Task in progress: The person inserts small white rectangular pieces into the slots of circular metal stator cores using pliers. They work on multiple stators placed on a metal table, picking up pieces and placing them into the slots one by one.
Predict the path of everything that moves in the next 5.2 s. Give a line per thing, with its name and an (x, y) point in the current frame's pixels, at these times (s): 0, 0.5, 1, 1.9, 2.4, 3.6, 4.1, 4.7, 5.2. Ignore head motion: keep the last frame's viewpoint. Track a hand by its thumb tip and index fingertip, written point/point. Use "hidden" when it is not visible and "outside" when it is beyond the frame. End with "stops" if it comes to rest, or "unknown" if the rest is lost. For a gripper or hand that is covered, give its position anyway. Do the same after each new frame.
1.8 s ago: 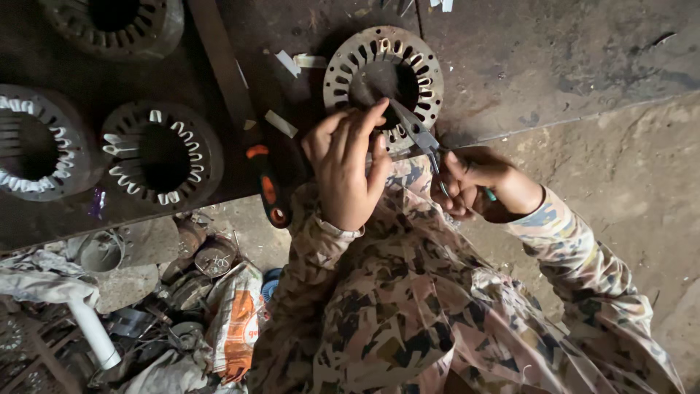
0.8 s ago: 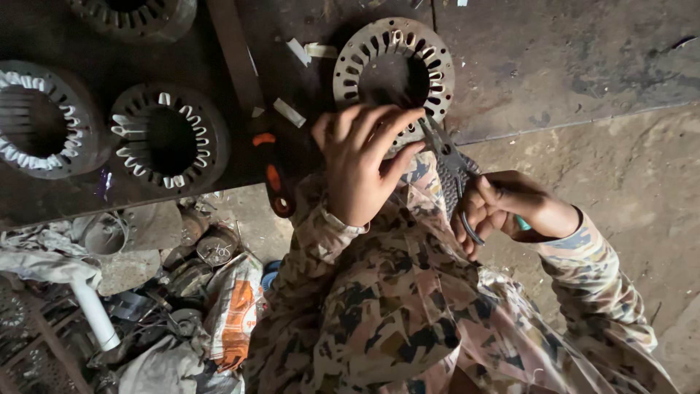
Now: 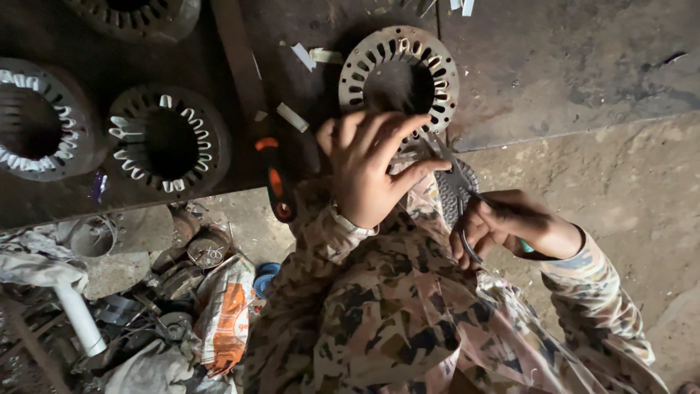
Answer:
needle-nose pliers with green handle: (458, 180) (458, 170) (492, 158) (456, 183) (433, 177) (429, 180) stops
small cream folded insulation piece: hidden hidden (499, 85) (523, 55) stops
left hand: (448, 164)/(420, 114) (446, 156)/(419, 108) (430, 137)/(417, 118) (432, 169)/(418, 130) (440, 193)/(447, 189) (414, 165)/(427, 163) (415, 165)/(428, 165) (411, 166)/(422, 170) (411, 162)/(419, 172)
right hand: (484, 202)/(463, 232) (481, 190)/(488, 224) (491, 188)/(478, 204) (462, 219)/(472, 214) (455, 218)/(473, 207) (463, 194)/(427, 235) (463, 194)/(437, 237) (458, 189)/(430, 230) (460, 188)/(438, 228)

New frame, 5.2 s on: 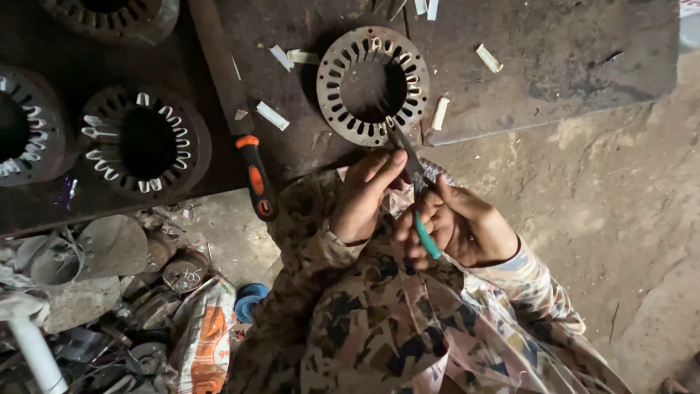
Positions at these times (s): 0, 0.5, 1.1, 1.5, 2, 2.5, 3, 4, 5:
needle-nose pliers with green handle: (415, 169) (415, 165) (420, 167) (444, 175) (448, 182) (445, 179) (450, 174) (439, 181) (432, 185)
light grey stator core with yellowed liners: (373, 86) (373, 86) (373, 86) (400, 79) (406, 81) (401, 75) (400, 74) (411, 67) (422, 79)
left hand: (399, 154)/(407, 164) (404, 157)/(405, 166) (403, 163)/(417, 166) (421, 137)/(413, 99) (433, 138)/(431, 108) (424, 128)/(425, 104) (420, 126)/(419, 99) (439, 161)/(419, 86) (434, 142)/(437, 109)
right hand: (447, 177)/(429, 217) (440, 185)/(442, 217) (451, 185)/(430, 224) (461, 195)/(462, 223) (447, 191)/(452, 198) (472, 185)/(451, 231) (453, 194)/(440, 194) (459, 193)/(437, 222) (429, 205)/(422, 205)

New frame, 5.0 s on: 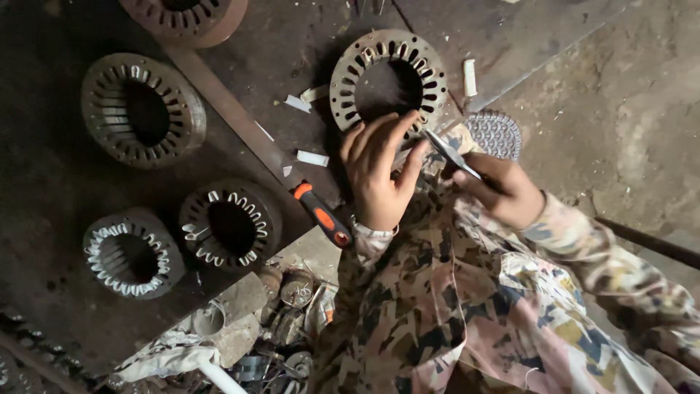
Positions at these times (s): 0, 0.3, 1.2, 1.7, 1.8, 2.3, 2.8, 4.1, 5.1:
needle-nose pliers with green handle: (457, 160) (471, 163) (482, 144) (489, 132) (484, 131) (466, 133) (459, 137) (463, 130) (461, 140)
light grey stator core with yellowed liners: (388, 88) (390, 90) (401, 90) (399, 90) (401, 84) (390, 83) (385, 81) (383, 90) (380, 100)
left hand: (424, 139)/(411, 110) (436, 134)/(420, 114) (606, 97)/(662, 13) (441, 129)/(423, 107) (417, 141)/(410, 114) (434, 129)/(411, 105) (432, 130)/(409, 103) (429, 119)/(414, 104) (425, 128)/(410, 122)
right hand: (460, 181)/(456, 182) (492, 193)/(470, 200) (485, 184)/(473, 166) (516, 139)/(494, 165) (510, 136)/(493, 162) (493, 132)/(489, 165) (463, 149)/(474, 149) (475, 154)/(485, 168) (495, 138)/(503, 166)

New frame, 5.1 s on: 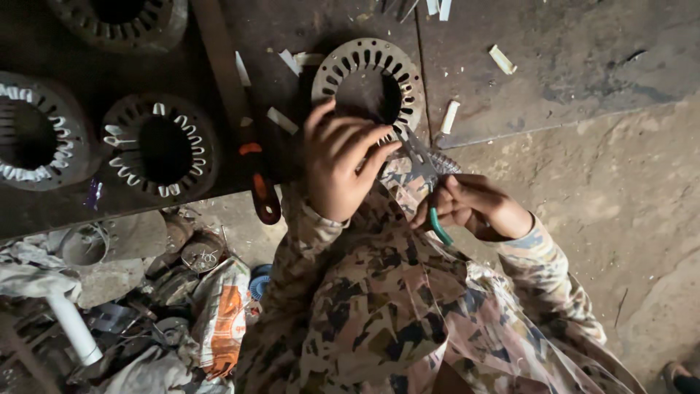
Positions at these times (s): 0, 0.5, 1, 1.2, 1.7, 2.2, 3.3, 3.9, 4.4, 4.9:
needle-nose pliers with green handle: (423, 167) (429, 165) (448, 169) (441, 158) (426, 168) (457, 151) (500, 135) (429, 153) (410, 165) (587, 144)
light grey stator core with yellowed liners: (367, 94) (372, 97) (366, 91) (367, 90) (370, 94) (369, 96) (358, 102) (358, 102) (358, 102) (344, 106)
small cream folded insulation piece: hidden hidden hidden hidden hidden hidden (390, 123) (346, 128) stops
small cream folded insulation piece: hidden hidden hidden hidden hidden hidden hidden (389, 133) (383, 130) (618, 75)
left hand: (399, 140)/(388, 128) (412, 152)/(392, 111) (406, 149)/(388, 111) (401, 132)/(392, 120) (395, 145)/(391, 131) (414, 126)/(400, 120) (390, 130)/(378, 113) (354, 154)/(345, 141) (346, 144)/(320, 112) (396, 153)/(368, 111)
right hand: (454, 178)/(450, 207) (427, 184)/(430, 198) (461, 191)/(436, 198) (467, 165)/(450, 191) (423, 180)/(426, 180) (481, 168)/(460, 184) (499, 155)/(480, 167) (439, 172)/(432, 192) (431, 176)/(425, 203) (583, 167)/(541, 176)

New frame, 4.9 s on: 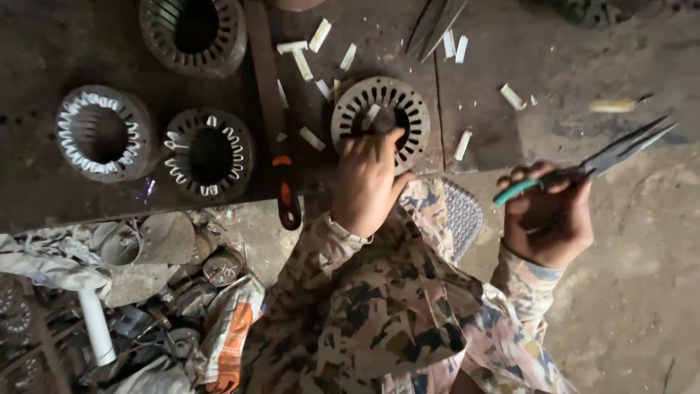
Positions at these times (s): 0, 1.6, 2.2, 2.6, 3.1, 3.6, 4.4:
needle-nose pliers with green handle: (591, 167) (536, 151) (529, 143) (527, 144) (524, 144) (357, 122) (246, 41)
light grey stator core with yellowed liners: (381, 124) outside stops
dark stator core with mostly empty slots: (192, 30) (221, 39) (222, 44) (213, 49) (156, 53) (99, 56) (97, 62)
small cream folded insulation piece: (612, 106) (697, 94) stops
left hand: (421, 169)/(400, 130) outside outside (261, 11)/outside (196, 14)/(175, 1) outside outside
right hand: (588, 189)/(550, 194) (544, 159)/(516, 176) (538, 154)/(515, 168) (537, 153)/(511, 170) (524, 153)/(504, 166) (371, 135)/(360, 152) (244, 49)/(262, 60)

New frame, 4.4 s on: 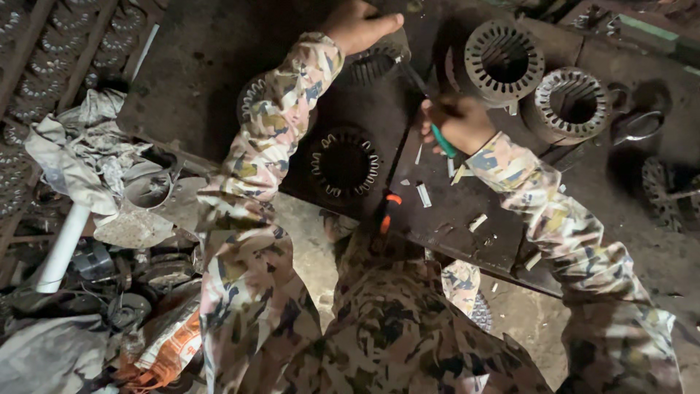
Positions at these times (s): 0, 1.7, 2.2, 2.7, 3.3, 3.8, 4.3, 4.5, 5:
needle-nose pliers with green handle: (429, 101) (574, 173) (544, 229) (500, 243) (520, 245) (511, 301) (457, 286) (453, 289) (486, 247)
dark stator core with mostly empty slots: (372, 55) (378, 62) (379, 68) (381, 75) (381, 75) hidden hidden hidden hidden
dark stator core partly lined with white inserts: (343, 164) (343, 164) (343, 164) (343, 164) (343, 151) (432, 191) (442, 205) (445, 207) (465, 203)
small white folded insulation piece: hidden (518, 111) (493, 178) stops
right hand: (425, 105)/(426, 118) (575, 195)/(551, 199) (546, 245)/(523, 249) (495, 253)/(480, 250) (523, 259)/(505, 258) (502, 316)/(489, 308) (468, 308)/(452, 316) (469, 308)/(456, 322) (492, 274)/(482, 278)

